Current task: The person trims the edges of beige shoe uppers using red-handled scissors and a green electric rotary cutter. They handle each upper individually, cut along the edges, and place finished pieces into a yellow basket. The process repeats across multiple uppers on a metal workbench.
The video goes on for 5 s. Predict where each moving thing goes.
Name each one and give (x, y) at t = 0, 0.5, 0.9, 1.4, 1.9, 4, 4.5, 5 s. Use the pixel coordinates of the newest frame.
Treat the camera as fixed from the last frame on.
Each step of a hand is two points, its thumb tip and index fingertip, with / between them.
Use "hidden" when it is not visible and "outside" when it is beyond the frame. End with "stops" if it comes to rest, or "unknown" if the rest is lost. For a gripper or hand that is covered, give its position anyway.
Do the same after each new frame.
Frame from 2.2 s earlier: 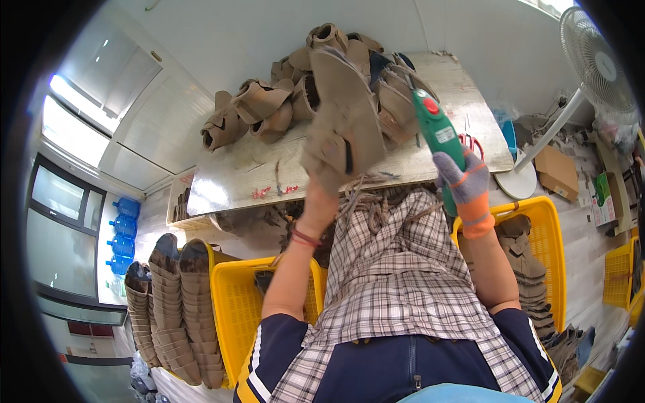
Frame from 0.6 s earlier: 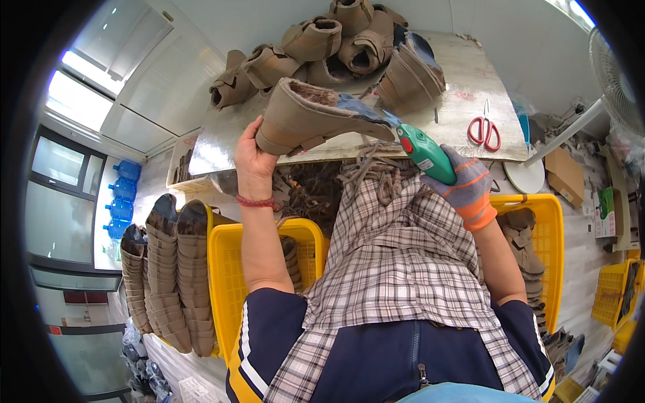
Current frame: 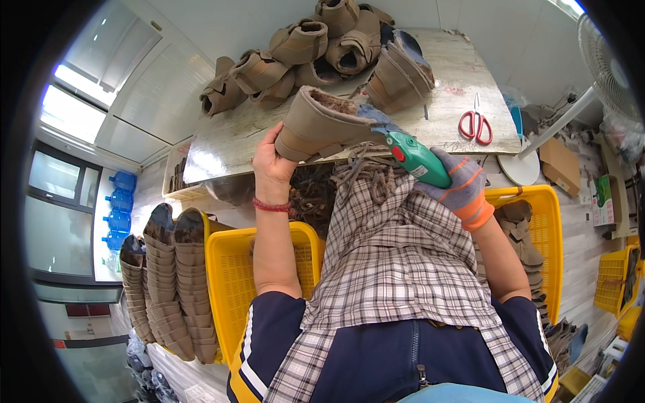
green electric cutter: (416, 159) (407, 162) (398, 151) (409, 131) (423, 113) (411, 148) (414, 161) (405, 158)
beige shoe upper: (322, 125) (332, 122) (327, 106) (328, 92) (361, 119) (281, 20) stops
beige shoe upper: hidden hidden hidden hidden hidden (293, 121) (308, 126) (309, 130)
left hand: (277, 124)/(290, 113) (284, 124)/(299, 109) (304, 145)/(301, 117) (348, 162)/(353, 150) (356, 188)/(375, 173) (237, 128)/(251, 116) (260, 130)/(273, 120) (259, 136)/(271, 123)
right hand: (417, 187)/(433, 151) (409, 189)/(424, 153) (399, 186)/(412, 147) (408, 161)/(419, 142) (422, 138)/(425, 130) (412, 174)/(428, 138) (418, 186)/(431, 149) (411, 184)/(425, 143)

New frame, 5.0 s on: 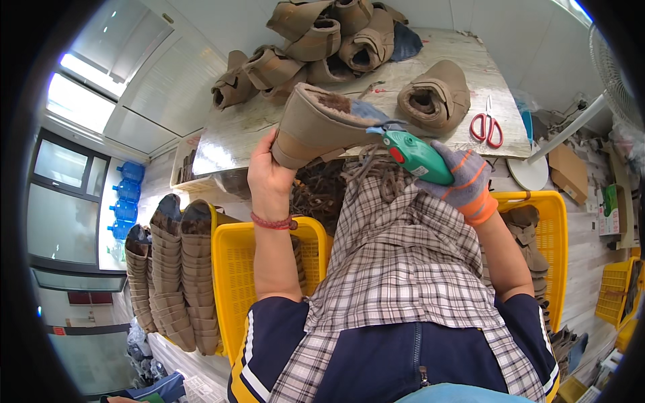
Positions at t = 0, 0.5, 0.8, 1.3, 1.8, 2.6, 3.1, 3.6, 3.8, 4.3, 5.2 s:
green electric cutter: (415, 157) (404, 156) (400, 148) (413, 127) (429, 132) (459, 158) (466, 162) (451, 169) (451, 170) (459, 167) (484, 175)
beige shoe upper: (321, 126) (313, 114) (321, 113) (330, 103) (326, 120) (249, 119) (237, 120) (255, 150) (273, 159) (249, 130) (252, 118)
bunch of trimmed fabric strips: (375, 173) (375, 173) (375, 173) (375, 173) (375, 173) (375, 173) (375, 173) (375, 173) (375, 173) (375, 173) (367, 159)
left hand: (271, 130)/(284, 118) (279, 147)/(281, 118) (318, 160)/(311, 128) (354, 173)/(361, 157) (351, 180)/(354, 166) (245, 144)/(243, 140) (234, 148)/(232, 144) (224, 166)/(225, 157) (246, 180)/(249, 173) (235, 149)/(235, 134) (379, 178)/(385, 173)
right hand: (421, 184)/(436, 143) (405, 189)/(421, 143) (400, 185)/(416, 140) (411, 160)/(423, 135) (428, 159)/(436, 143) (457, 182)/(463, 172) (462, 186)/(467, 178) (448, 190)/(455, 181) (450, 191)/(456, 182) (457, 189)/(463, 180) (479, 195)/(482, 191)

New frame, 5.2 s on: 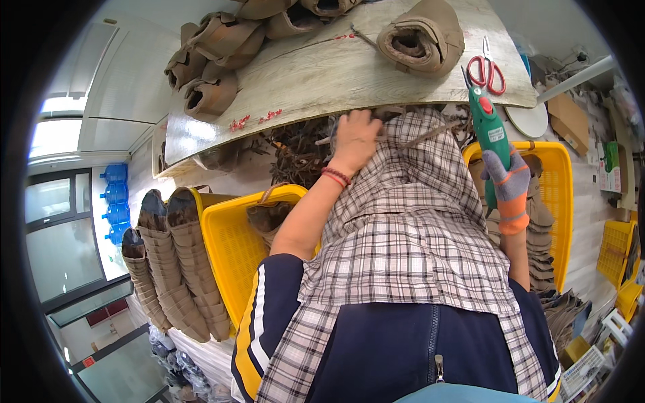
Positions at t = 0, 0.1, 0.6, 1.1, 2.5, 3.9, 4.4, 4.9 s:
green electric cutter: (490, 129) (491, 135) (499, 127) (499, 104) (417, 123) (409, 92) (476, 67) (515, 92)
beige shoe upper: (422, 37) (422, 37) (422, 37) (320, 8) (308, 96) (320, 68) (305, 72) (249, 92)
bunch of trimmed fabric strips: (348, 129) (330, 133) hidden hidden hidden hidden hidden hidden
left hand: (366, 133)/(372, 127) (337, 136)/(340, 129) (396, 79)/(395, 66) (289, 10)/outside (257, 104)/(264, 95) (358, 145)/(365, 125) (302, 117)/(303, 101) (431, 75)/(416, 64)
right hand: (485, 153)/(488, 146) (486, 158)/(487, 150) (494, 150)/(495, 142) (492, 132)/(496, 121) (422, 153)/(438, 107) (410, 128)/(422, 101) (472, 95)/(472, 88) (510, 113)/(507, 110)

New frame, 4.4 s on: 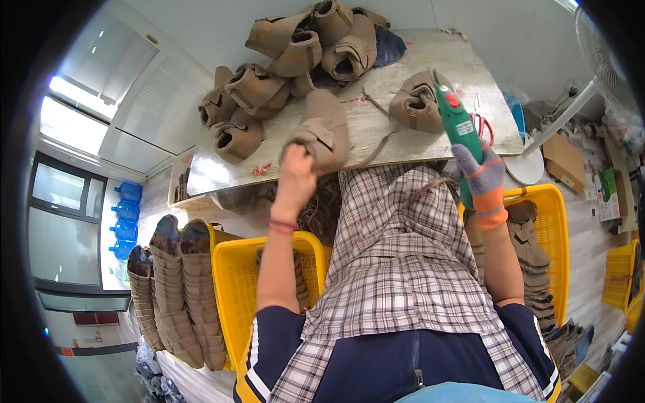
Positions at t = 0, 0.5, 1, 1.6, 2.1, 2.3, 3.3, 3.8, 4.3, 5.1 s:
green electric cutter: (459, 123) (498, 140) (436, 141) (429, 162) (429, 165) (428, 166) (415, 148) (423, 134) (464, 105) (501, 103)
beige shoe upper: (321, 131) (280, 142) (280, 142) (280, 142) (280, 142) (280, 142) (280, 142) (280, 142) (280, 142) (300, 165)
beige shoe upper: (419, 102) (425, 100) (328, 109) (323, 128) (341, 132) (344, 133) (344, 107) (349, 100) (367, 108) (284, 155)
left hand: (316, 168)/(317, 154) (427, 133)/(414, 124) (280, 106)/(297, 99) (281, 131)/(288, 125) (302, 132)/(309, 127) (301, 129)/(313, 123) (342, 144)/(340, 123) (373, 163)/(372, 151) (371, 166)/(372, 152) (278, 218)/(262, 213)
right hand: (454, 148)/(457, 143) (490, 160)/(490, 159) (437, 166)/(456, 133) (432, 184)/(447, 148) (432, 186)/(447, 150) (431, 187)/(445, 150) (409, 177)/(426, 144) (416, 160)/(429, 142) (458, 118)/(461, 125) (492, 104)/(499, 106)

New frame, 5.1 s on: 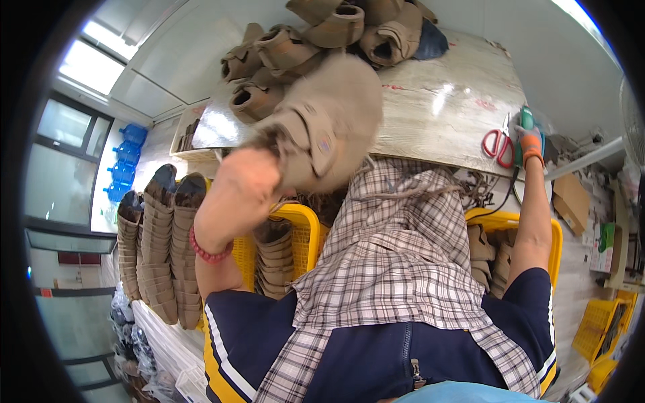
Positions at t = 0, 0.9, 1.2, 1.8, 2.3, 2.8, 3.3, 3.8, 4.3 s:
green electric cutter: (525, 126) (530, 131) (528, 134) (532, 142) stops
beige shoe upper: (328, 136) (220, 12) hidden hidden hidden hidden hidden hidden hidden
beige shoe upper: (312, 123) (199, 16) hidden hidden hidden hidden hidden hidden hidden
stack of beige shoe uppers: hidden hidden hidden (518, 393) (518, 393) (519, 389) (513, 395) (525, 211) (453, 226)
left hand: (288, 187)/(273, 179) (205, 43)/(197, 35) (270, 23)/(269, 17) (345, 70)/(349, 67) (474, 239)/(477, 239) (465, 237)/(466, 236) (471, 234)/(471, 234) (468, 229)/(489, 201) (395, 196)/(404, 180)
right hand: (516, 124)/(522, 127) (524, 153)/(539, 148) (530, 167)/(540, 164) (500, 303)/(506, 310) (475, 331)/(477, 344) (526, 375)/(531, 393) (508, 385)/(505, 400) (536, 241)/(541, 226) (489, 352)/(501, 361)

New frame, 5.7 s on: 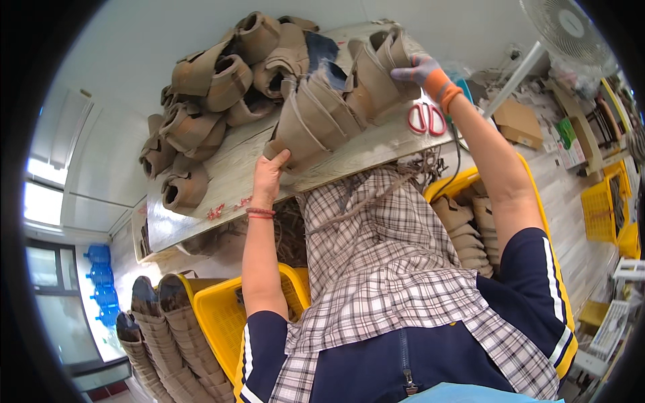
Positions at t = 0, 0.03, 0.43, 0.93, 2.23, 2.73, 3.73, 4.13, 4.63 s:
green electric cutter: hidden hidden (442, 85) (476, 98) (371, 200) (367, 203) (337, 203) (338, 185) (343, 169)
beige shoe upper: (290, 144) (294, 141) (234, 163) (240, 192) (261, 204) (256, 211) (230, 204) (230, 177) (269, 179)
left hand: (288, 149)/(290, 139) (290, 148)/(292, 138) (217, 179)/(218, 164) (193, 212)/(199, 194) (213, 226)/(227, 196) (215, 231)/(219, 205) (239, 244)/(218, 221) (280, 220)/(277, 210) (307, 227)/(313, 212)
right hand: (400, 71)/(407, 67) (398, 71)/(404, 66) (445, 96)/(450, 96) (479, 105)/(468, 111) (381, 225)/(385, 189) (380, 227)/(381, 191) (347, 236)/(348, 198) (345, 223)/(353, 185) (347, 210)/(358, 181)

